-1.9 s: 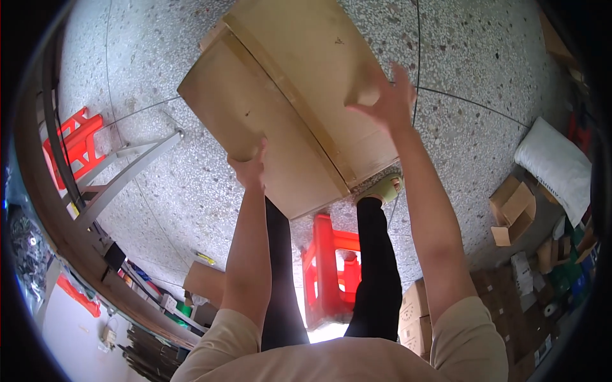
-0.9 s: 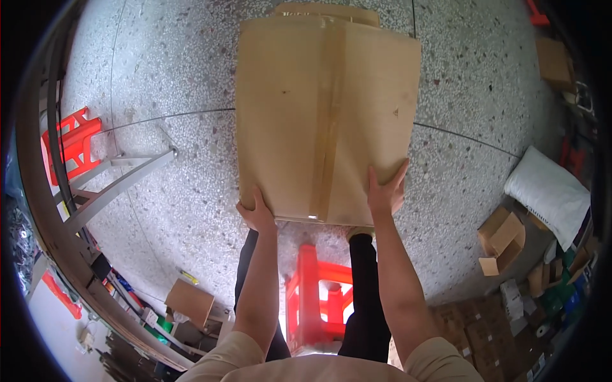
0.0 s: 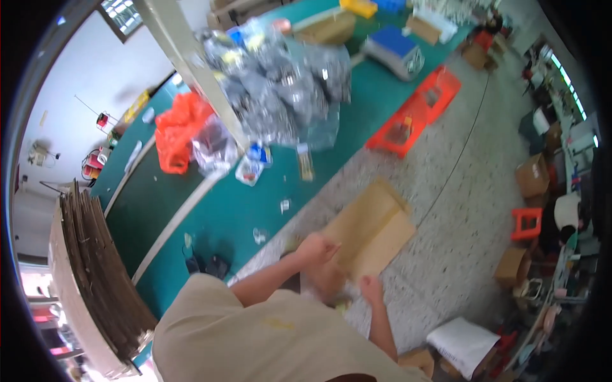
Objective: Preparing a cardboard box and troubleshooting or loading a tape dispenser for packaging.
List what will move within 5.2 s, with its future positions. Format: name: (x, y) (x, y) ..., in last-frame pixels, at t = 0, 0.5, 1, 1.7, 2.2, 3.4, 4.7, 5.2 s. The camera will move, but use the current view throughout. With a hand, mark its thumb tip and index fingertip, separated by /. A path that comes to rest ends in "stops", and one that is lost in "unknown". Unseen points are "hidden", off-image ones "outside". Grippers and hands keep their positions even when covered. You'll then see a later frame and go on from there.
orange and blue tape dispenser with yellow tape: hidden outside outside (366, 221) (387, 294) (364, 279) (379, 268) (396, 296)
left hand: (339, 248)/(330, 251) (255, 257)/(254, 254) (260, 246)/(257, 242) (305, 186)/(354, 166) (400, 269)/(411, 272) (351, 240)/(345, 240) (373, 265)/(376, 259) (389, 327)/(414, 278)
right hand: (362, 280)/(364, 280) (349, 226)/(353, 225) outside (388, 259)/(383, 229) (393, 339)/(434, 306) (362, 285)/(370, 281) (380, 277)/(383, 269) (396, 304)/(399, 286)

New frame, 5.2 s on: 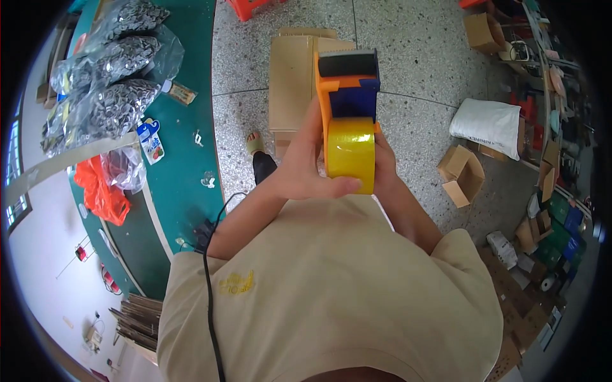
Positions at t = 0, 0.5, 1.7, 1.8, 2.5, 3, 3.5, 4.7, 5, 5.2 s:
orange and blue tape dispenser with yellow tape: (348, 126) (366, 133) (410, 156) (412, 156) (426, 180) (417, 186) (406, 169) (396, 174) stops
left hand: (355, 182)/(340, 92) (369, 132)/(379, 106) (403, 249)/(402, 105) (407, 246)/(404, 103) (403, 234)/(418, 133) (397, 238)/(407, 141) (406, 177)/(406, 136) (391, 168)/(395, 138) (394, 171)/(396, 141) (395, 172)/(397, 142)
right hand: (357, 136)/(343, 111) (400, 172)/(423, 148) (410, 219)/(415, 203) (406, 222)/(411, 203) (432, 203)/(421, 201) (419, 209)/(411, 216) (395, 222)/(397, 199) (398, 218)/(415, 201) (396, 221)/(410, 207) (397, 218)/(410, 205)

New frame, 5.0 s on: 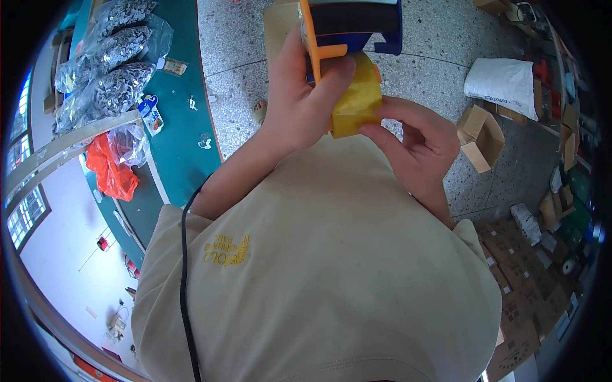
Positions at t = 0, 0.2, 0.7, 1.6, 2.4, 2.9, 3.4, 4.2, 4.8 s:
orange and blue tape dispenser with yellow tape: (351, 71) (351, 71) (349, 71) (353, 100) (350, 96) (352, 96) (357, 100) (358, 97) (351, 99)
left hand: (346, 66)/(343, 37) (347, 67)/(344, 37) (349, 64)/(348, 43) (350, 89)/(347, 80) (345, 87)/(345, 73) (348, 98)/(342, 77) (358, 153)/(343, 90) (363, 151)/(345, 92) (347, 154)/(355, 87)
right hand: (366, 130)/(376, 107) (367, 128)/(375, 104) (367, 127)/(375, 110) (373, 130)/(374, 121) (371, 138)/(372, 123) (371, 140)/(371, 132) (361, 149)/(361, 133) (364, 139)/(362, 128) (366, 147)/(370, 113)

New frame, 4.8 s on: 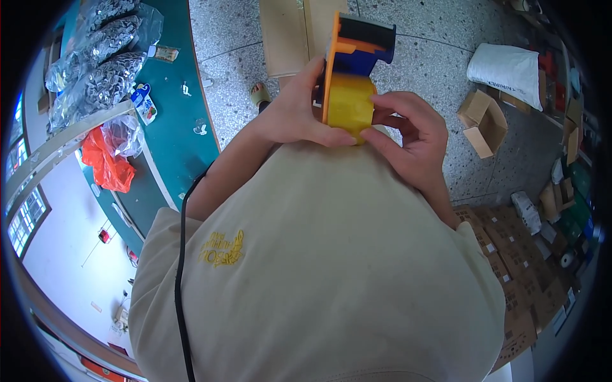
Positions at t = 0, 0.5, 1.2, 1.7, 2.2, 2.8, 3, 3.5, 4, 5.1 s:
orange and blue tape dispenser with yellow tape: (352, 80) (346, 86) (348, 86) (340, 87) (330, 96) (324, 91) (319, 89) (326, 86) (334, 87) (97, 10)
left hand: (348, 139)/(356, 67) (354, 162)/(357, 71) (353, 99)/(350, 75) (342, 101)/(351, 78) (329, 107)/(354, 80) (338, 102)/(345, 77) (338, 105)/(340, 73) (320, 68)/(338, 60) (328, 91)/(318, 65) (107, 26)/outside
right hand: (369, 132)/(373, 95) (360, 154)/(372, 123) (365, 136)/(370, 120) (360, 139)/(375, 108) (347, 155)/(374, 110) (342, 156)/(365, 114) (349, 148)/(363, 100) (349, 143)/(356, 93) (344, 121)/(348, 92) unknown

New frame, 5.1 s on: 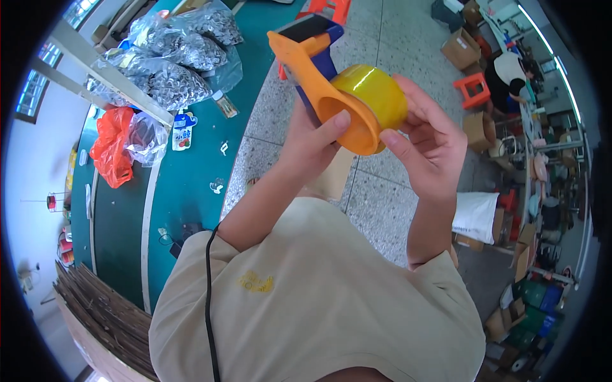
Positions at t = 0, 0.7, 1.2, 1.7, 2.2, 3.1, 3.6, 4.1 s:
orange and blue tape dispenser with yellow tape: (342, 91) (312, 30) outside outside outside outside outside outside
left hand: (345, 108)/(339, 78) (295, 25)/(312, 13) outside outside outside outside outside outside
right hand: (382, 132)/(397, 79) (411, 43)/(395, 7) (484, 38)/outside (495, 31)/outside (517, 44)/(519, 6) (479, 91)/(511, 9) (480, 85)/(500, 3) (476, 84)/outside

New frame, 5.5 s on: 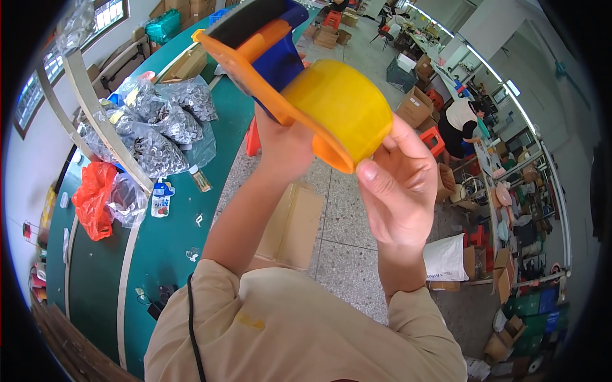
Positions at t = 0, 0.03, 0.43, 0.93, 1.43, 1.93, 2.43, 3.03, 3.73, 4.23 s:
orange and blue tape dispenser with yellow tape: (306, 93) (304, 93) (304, 94) (307, 93) (305, 95) (303, 94) (316, 104) (321, 115) stops
left hand: (318, 100)/(291, 60) (314, 100)/(291, 61) (314, 100)/(295, 66) (315, 101)/(301, 65) (313, 104)/(297, 67) (312, 102)/(296, 71) (315, 113)/(306, 80) (308, 115)/(341, 98) (312, 113)/(320, 93) (325, 118)/(315, 88)
right hand: (359, 166)/(374, 101) (356, 167)/(372, 102) (357, 168)/(365, 107) (354, 168)/(367, 107) (353, 162)/(363, 107) (347, 162)/(361, 107) (376, 149)/(391, 107) (368, 164)/(373, 125) (371, 168)/(378, 132) (368, 173)/(379, 131)

